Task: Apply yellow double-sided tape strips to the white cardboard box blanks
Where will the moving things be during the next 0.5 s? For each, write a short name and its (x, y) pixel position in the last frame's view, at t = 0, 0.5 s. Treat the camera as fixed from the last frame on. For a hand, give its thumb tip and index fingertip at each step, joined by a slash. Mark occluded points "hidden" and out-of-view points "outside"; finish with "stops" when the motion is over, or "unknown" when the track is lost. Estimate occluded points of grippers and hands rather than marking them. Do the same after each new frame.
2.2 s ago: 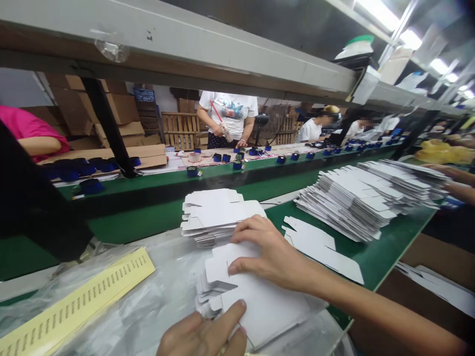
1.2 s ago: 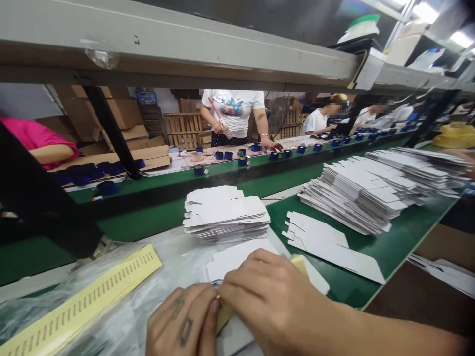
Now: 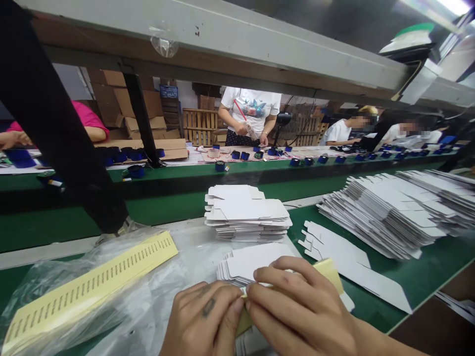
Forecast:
yellow tape backing sheet: (246, 318) (298, 336)
left hand: (230, 295)/(245, 303) (240, 314)/(255, 316)
right hand: (267, 305)/(242, 315) (252, 249)/(252, 260)

